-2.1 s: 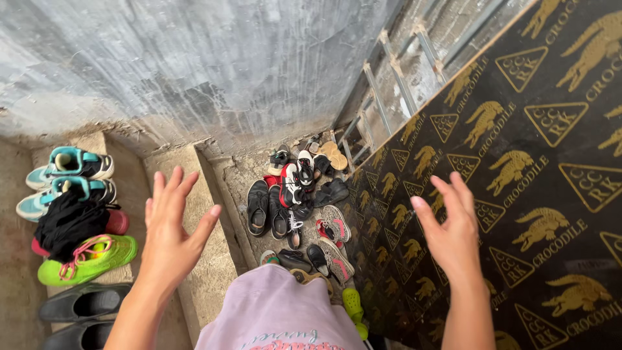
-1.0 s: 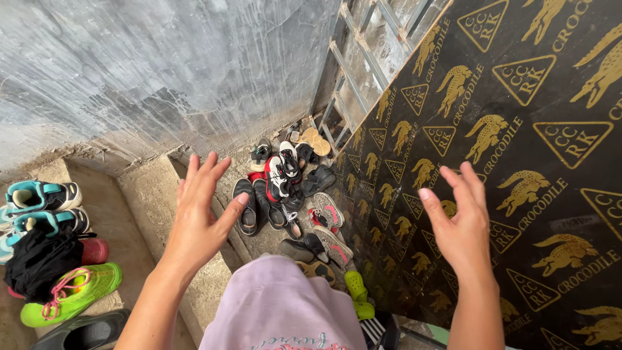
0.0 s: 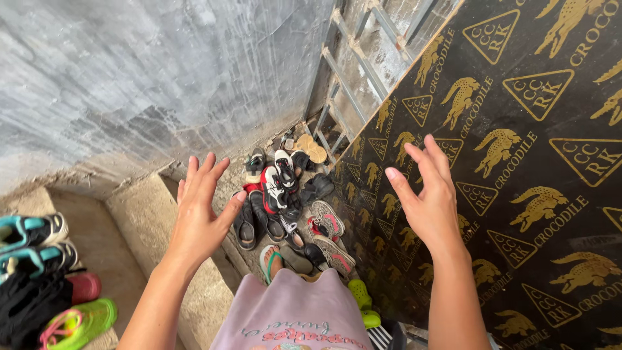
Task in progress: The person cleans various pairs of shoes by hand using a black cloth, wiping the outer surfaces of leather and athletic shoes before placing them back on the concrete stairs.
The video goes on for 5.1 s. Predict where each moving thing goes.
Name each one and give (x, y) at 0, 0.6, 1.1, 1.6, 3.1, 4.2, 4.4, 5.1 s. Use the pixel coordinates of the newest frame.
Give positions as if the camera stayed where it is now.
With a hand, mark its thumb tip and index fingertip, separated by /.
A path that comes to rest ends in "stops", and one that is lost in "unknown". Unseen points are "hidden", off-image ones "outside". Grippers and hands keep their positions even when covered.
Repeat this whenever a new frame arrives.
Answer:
left hand: (245, 197)/(226, 160) (246, 125)/(231, 91) (282, 107)/(277, 76) (299, 118)/(294, 85) (88, 246)/(57, 234) (97, 308)/(64, 316) (69, 328)/(33, 340) (72, 309)/(22, 326)
right hand: (391, 173)/(409, 145) (389, 140)/(407, 121) (403, 147)/(421, 132) (407, 156)/(424, 141) (237, 176)/(241, 145) (108, 187)/(92, 164) (111, 185)/(99, 163) (194, 171)/(183, 147)

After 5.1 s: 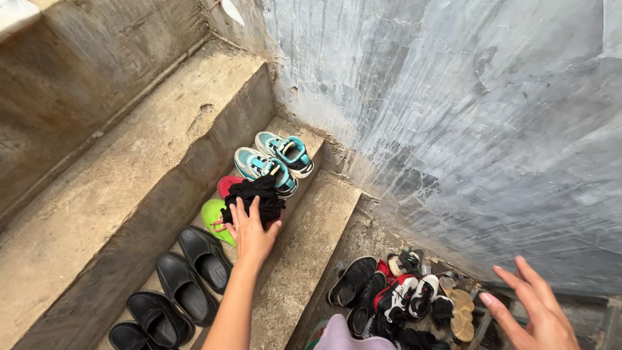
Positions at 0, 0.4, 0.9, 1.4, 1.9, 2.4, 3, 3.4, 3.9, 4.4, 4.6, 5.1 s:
black cloth: (256, 197) (256, 195) (261, 195) (264, 172) (406, 235) (423, 248) (398, 293) (393, 296) (396, 300) (429, 277) (448, 259) (463, 249)
black leather lace-up sneaker with cream sole: (352, 281) (352, 281) (352, 281) (352, 281) (352, 281) (352, 281) (352, 281) (343, 277) (337, 286) (323, 275) (347, 261) (357, 252)
left hand: (280, 225)/(256, 197) (279, 226)/(268, 191) (260, 218)/(256, 180) (245, 185)/(241, 165) (372, 254)/(371, 232) (397, 263)/(391, 248) (346, 282)/(342, 288) (323, 280)/(326, 289) (323, 290)/(325, 292) (315, 280)/(315, 274) (330, 267)/(335, 260) (338, 255)/(354, 245)
right hand: (486, 300)/(497, 270) (483, 299)/(494, 272) (450, 271)/(460, 243) (428, 264)/(435, 240) (383, 266)/(397, 241) (399, 277)/(413, 254) (394, 307)/(399, 300) (388, 316)/(392, 309) (388, 314)/(397, 304) (420, 286)/(427, 272) (445, 265)/(444, 253) (475, 240)/(463, 223)

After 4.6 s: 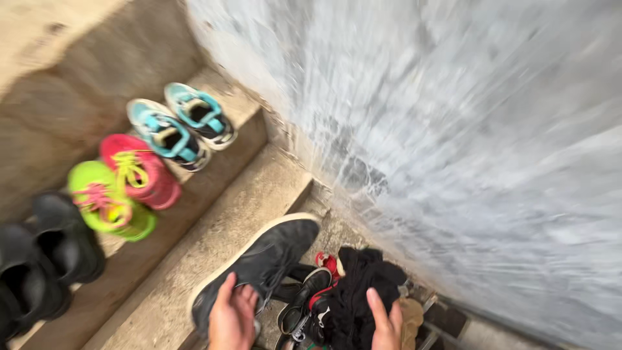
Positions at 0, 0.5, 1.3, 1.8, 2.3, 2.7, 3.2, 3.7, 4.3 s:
black cloth: (362, 292) (355, 281) (190, 284) (124, 322) (107, 311) (106, 254) (168, 294) (177, 310) (134, 309)
black leather lace-up sneaker with cream sole: (258, 269) (234, 272) (158, 315) (122, 328) (105, 322) (171, 318) (104, 327) (131, 304) (138, 309)
left hand: (231, 275)/(244, 266) (198, 274)/(231, 262) (143, 309)/(203, 308) (76, 336)/(130, 316) (57, 330)/outside (112, 315)/(169, 296) (65, 324)/(141, 294) (97, 312)/(166, 295) (94, 310)/(170, 301)
right hand: (369, 292)/(375, 275) (382, 282)/(382, 251) (194, 321)/(203, 268) outside/(146, 301) (128, 338)/(124, 286) (98, 262)/(168, 193) (177, 296)/(228, 246) (161, 321)/(197, 262) (149, 329)/(144, 277)

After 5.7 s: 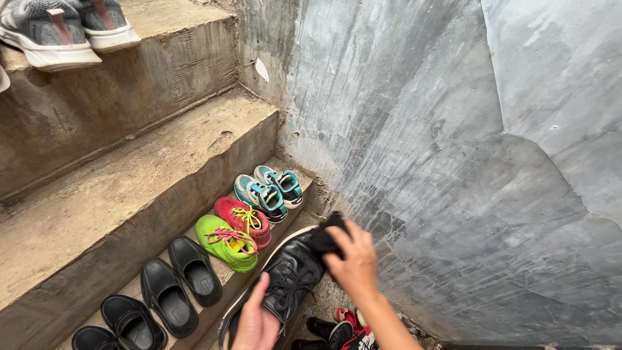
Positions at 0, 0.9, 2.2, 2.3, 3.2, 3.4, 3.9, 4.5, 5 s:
black cloth: (328, 239) (334, 213) (268, 242) (262, 246) (285, 259) (286, 258) (248, 282) (281, 216) (268, 300)
black leather lace-up sneaker with cream sole: (285, 279) (273, 272) (252, 282) (246, 280) (253, 252) (248, 253) (247, 244) (263, 264) (234, 234)
left hand: (263, 275)/(281, 268) (226, 277)/(266, 260) (257, 270)/(271, 263) (249, 269)/(263, 258) (241, 269)/(259, 257) (265, 279)/(264, 260) (216, 258)/(249, 248) (224, 264)/(248, 250) (196, 251)/(219, 231)
right hand: (331, 254)/(333, 228) (331, 230)/(333, 206) (271, 266)/(255, 221) (266, 269)/(253, 231) (283, 265)/(289, 228) (284, 257)/(287, 222) (261, 295)/(249, 264) (280, 236)/(277, 205) (270, 328)/(261, 297)

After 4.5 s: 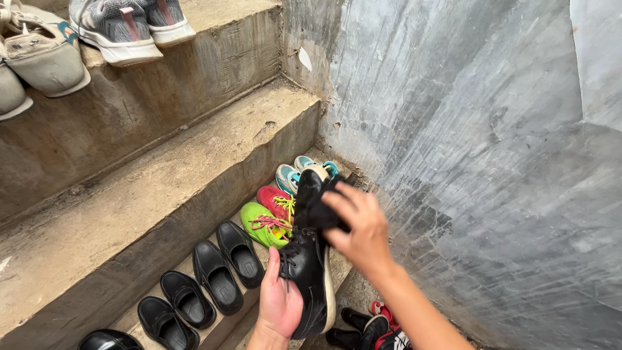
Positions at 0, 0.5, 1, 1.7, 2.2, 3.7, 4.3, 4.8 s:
black cloth: (331, 206) (315, 289) (299, 265) (335, 271) (319, 230) (340, 248) (313, 248) (319, 256)
black leather lace-up sneaker with cream sole: (308, 253) (281, 221) (258, 210) (264, 226) (258, 255) (293, 247) (283, 245) (288, 242)
left hand: (271, 250)/(294, 237) (245, 234)/(267, 217) (247, 228)/(267, 210) (273, 233)/(280, 226) (287, 247)/(312, 253) (273, 240)/(288, 230) (263, 242)/(280, 233) (279, 247)/(297, 231)
right hand: (329, 227)/(328, 195) (317, 316)/(309, 285) (304, 291)/(298, 257) (343, 254)/(341, 237) (322, 251)/(322, 218) (337, 260)/(339, 232) (306, 271)/(305, 239) (317, 267)/(323, 238)

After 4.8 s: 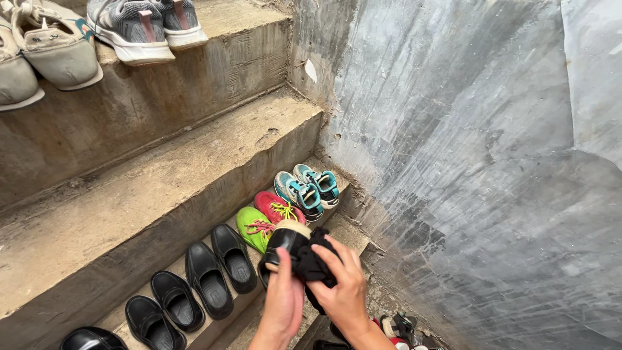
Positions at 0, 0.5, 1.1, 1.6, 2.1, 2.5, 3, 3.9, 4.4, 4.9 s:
black cloth: (315, 262) (276, 263) (294, 245) (328, 252) (388, 265) (388, 260) (290, 258) (332, 243) (325, 269) (317, 249)
black leather lace-up sneaker with cream sole: (285, 247) (261, 240) (262, 246) (270, 248) (277, 242) (288, 246) (298, 251) (292, 271) (292, 270) (273, 274)
left hand: (276, 251)/(294, 237) (243, 257)/(274, 242) (231, 251)/(265, 232) (207, 255)/(240, 232) (186, 255)/(216, 232) (240, 233)/(262, 223) (263, 250)/(299, 242) (260, 259)/(293, 243) (241, 272)/(283, 255) (241, 274)/(263, 264)
right hand: (312, 273)/(320, 245) (275, 293)/(272, 260) (296, 264)/(295, 230) (326, 274)/(326, 245) (407, 248)/(393, 242) (407, 241)/(390, 235) (295, 283)/(291, 249) (325, 264)/(318, 234) (328, 295)/(323, 269) (312, 263)/(315, 233)

